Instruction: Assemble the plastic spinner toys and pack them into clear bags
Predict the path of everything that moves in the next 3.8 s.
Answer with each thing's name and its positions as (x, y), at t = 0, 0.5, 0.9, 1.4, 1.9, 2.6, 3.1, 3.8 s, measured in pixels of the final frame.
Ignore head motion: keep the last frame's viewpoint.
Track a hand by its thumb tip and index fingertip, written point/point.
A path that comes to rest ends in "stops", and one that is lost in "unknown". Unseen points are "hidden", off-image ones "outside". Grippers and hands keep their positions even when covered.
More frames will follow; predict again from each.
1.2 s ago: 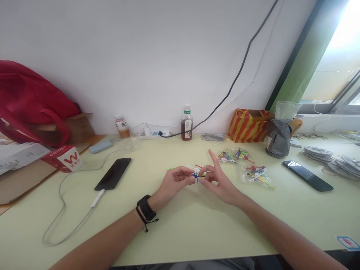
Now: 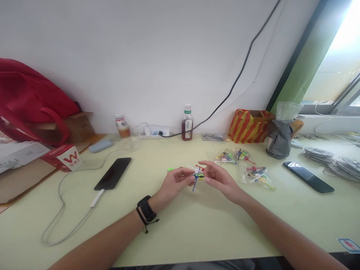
blue plastic spinner: (196, 178) (195, 177) (198, 180) (182, 164) (188, 169) stops
black spinner hub: (181, 169) (181, 169) (181, 169) (181, 169) (181, 169) (181, 169) (180, 171) (188, 176)
left hand: (196, 178)/(197, 174) (195, 176)/(196, 175) (198, 180)/(199, 181) (186, 169)/(180, 169) (188, 178)/(190, 173) (180, 175)/(184, 168) (180, 174)/(182, 171) (193, 180)/(190, 175)
right hand: (205, 179)/(199, 165) (202, 180)/(205, 183) (200, 185)/(195, 179) (205, 180)/(200, 176) (207, 182)/(200, 176) (209, 177)/(203, 177) (209, 178)/(204, 178) (207, 178)/(203, 180)

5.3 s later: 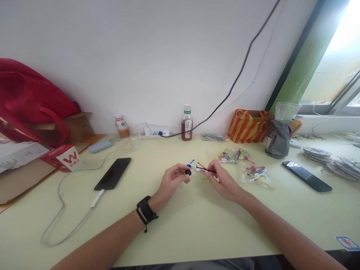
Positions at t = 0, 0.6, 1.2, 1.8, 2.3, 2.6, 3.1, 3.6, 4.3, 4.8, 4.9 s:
black spinner hub: (188, 173) (193, 175) (194, 178) (192, 176) (194, 180) (196, 182) (198, 181) (196, 177) stops
black spinner arrow: (206, 170) (194, 177) (194, 180) (193, 178) (193, 181) (194, 184) (199, 182) (198, 179) (197, 178) stops
left hand: (190, 176)/(190, 171) (197, 181)/(197, 174) (198, 182)/(199, 177) (196, 182)/(191, 178) (197, 184)/(195, 184) (198, 186)/(194, 187) (199, 185)/(197, 175) (196, 181)/(194, 174) (196, 180)/(194, 174) (194, 177)/(193, 173) (193, 176)/(192, 172)
right hand: (209, 171)/(210, 173) (203, 179)/(196, 171) (202, 183)/(194, 176) (197, 178)/(193, 173) (202, 173)/(199, 169) (202, 174)/(198, 170) (205, 170)/(203, 162) (205, 174)/(204, 159) (200, 181)/(199, 176) (203, 185)/(208, 193) (205, 181)/(215, 193)

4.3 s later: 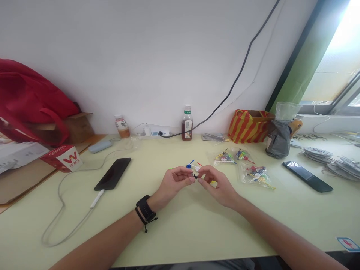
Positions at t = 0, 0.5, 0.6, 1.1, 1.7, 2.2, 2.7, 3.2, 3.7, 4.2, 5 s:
black spinner arrow: (197, 178) (195, 176) (195, 177) (194, 173) (195, 177) (195, 176) (193, 173) (192, 180) (189, 179) stops
green spinner hub: (170, 170) (170, 170) (170, 170) (170, 170) (170, 170) (170, 170) (170, 170) (170, 170) (171, 171) (172, 172) (185, 173)
green spinner arrow: hidden hidden hidden hidden hidden hidden hidden hidden hidden (195, 187) (194, 174)
left hand: (195, 180)/(194, 174) (193, 177)/(193, 173) (193, 177)/(192, 172) (192, 175)/(192, 171) (193, 176)/(193, 174) (194, 177)/(193, 173) (191, 173)/(192, 168) (196, 180)/(192, 178) (183, 170)/(190, 169) (174, 171)/(178, 171) (183, 162)/(190, 169)
right hand: (200, 181)/(199, 176) (203, 185)/(207, 193) (205, 182)/(215, 193) (202, 186)/(196, 166) (202, 181)/(209, 186) (202, 184)/(201, 160) (202, 182)/(207, 187) (212, 177)/(210, 181) (210, 173)/(207, 176) (203, 190)/(189, 186) (202, 178)/(199, 174)

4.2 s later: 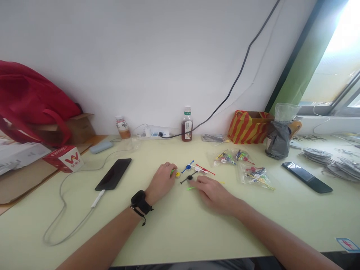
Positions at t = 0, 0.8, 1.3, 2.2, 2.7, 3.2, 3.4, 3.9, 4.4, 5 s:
green spinner hub: (172, 173) (185, 173) (193, 177) (194, 180) (195, 181) stops
green spinner arrow: (195, 187) (194, 174) (193, 179) (194, 181) (196, 180) stops
left hand: (175, 171)/(179, 171) (183, 163)/(190, 170) (197, 184)/(198, 173) (196, 185)/(199, 178) (198, 185)/(197, 179) (194, 178)/(193, 175) (194, 178)/(192, 175) (194, 179)/(193, 176) (195, 179)/(193, 175) (198, 187)/(196, 178)
right hand: (203, 190)/(189, 186) (202, 178)/(199, 174) (202, 179)/(199, 181) (200, 180)/(200, 180) (201, 179)/(200, 176) (203, 183)/(205, 157) (204, 184)/(199, 188) (200, 185)/(196, 179) (202, 180)/(210, 191) (199, 181)/(199, 182)

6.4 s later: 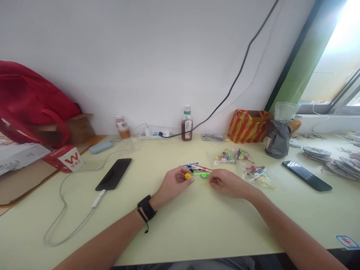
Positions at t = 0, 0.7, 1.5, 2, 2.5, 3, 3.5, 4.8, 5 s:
yellow spinner hub: (188, 176) (194, 184) (194, 186) (193, 183) (194, 182) (195, 186) (198, 181) (193, 172) (193, 173)
yellow spinner arrow: (202, 185) (194, 188) (192, 189) (192, 187) (194, 183) (195, 186) (197, 184) (194, 173) (194, 174)
left hand: (195, 180)/(192, 177) (202, 199)/(204, 184) (200, 194)/(204, 189) (200, 190)/(202, 184) (199, 186)/(201, 181) (199, 190)/(199, 189) (198, 184)/(198, 179) (192, 174)/(191, 170) (193, 174)/(191, 170)
right hand: (215, 184)/(214, 187) (202, 186)/(203, 191) (201, 195)/(197, 196) (201, 189)/(199, 188) (202, 185)/(202, 186) (202, 186)/(202, 185) (205, 178)/(202, 169) (208, 175)/(204, 175) (208, 173)/(206, 176)

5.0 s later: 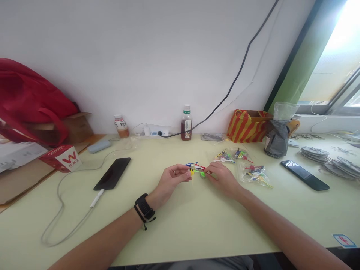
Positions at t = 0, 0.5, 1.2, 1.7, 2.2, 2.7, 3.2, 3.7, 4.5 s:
black spinner hub: (190, 170) (190, 170) (190, 170) (190, 170) (190, 170) (190, 170) (190, 170) (190, 170) (187, 177)
black spinner arrow: (190, 170) (190, 170) (190, 170) (190, 170) (190, 170) (190, 170) (190, 170) (190, 170) (187, 177)
green spinner arrow: (202, 174) (202, 174) (202, 174) (202, 174) (202, 174) (202, 174) (202, 174) (202, 174) (198, 181)
yellow spinner hub: (192, 173) (193, 174) (193, 175) (196, 179) (192, 183) (197, 176) (197, 176) (197, 176) (192, 184)
yellow spinner arrow: (193, 174) (194, 174) (194, 178) (196, 179) (192, 184) (197, 175) (197, 175) (197, 175) (192, 184)
red plastic spinner: (205, 169) (204, 166) (204, 166) (204, 166) (204, 166) (204, 166) (204, 166) (204, 166) (199, 174)
white plastic spinner: (196, 167) (196, 167) (196, 167) (196, 167) (196, 167) (196, 167) (196, 167) (196, 167) (193, 177)
left hand: (192, 174)/(190, 170) (192, 176)/(191, 171) (192, 176)/(192, 172) (195, 178)/(195, 174) (192, 186)/(195, 183) (189, 179)/(192, 181) (190, 180)/(194, 176) (189, 181)/(186, 163) (195, 191)/(194, 168)
right hand: (207, 173)/(205, 176) (207, 170)/(204, 171) (202, 179)/(198, 164) (197, 182)/(199, 184) (198, 185)/(198, 189) (208, 183)/(207, 183) (206, 182)/(202, 182) (204, 178)/(204, 161) (198, 185)/(195, 165)

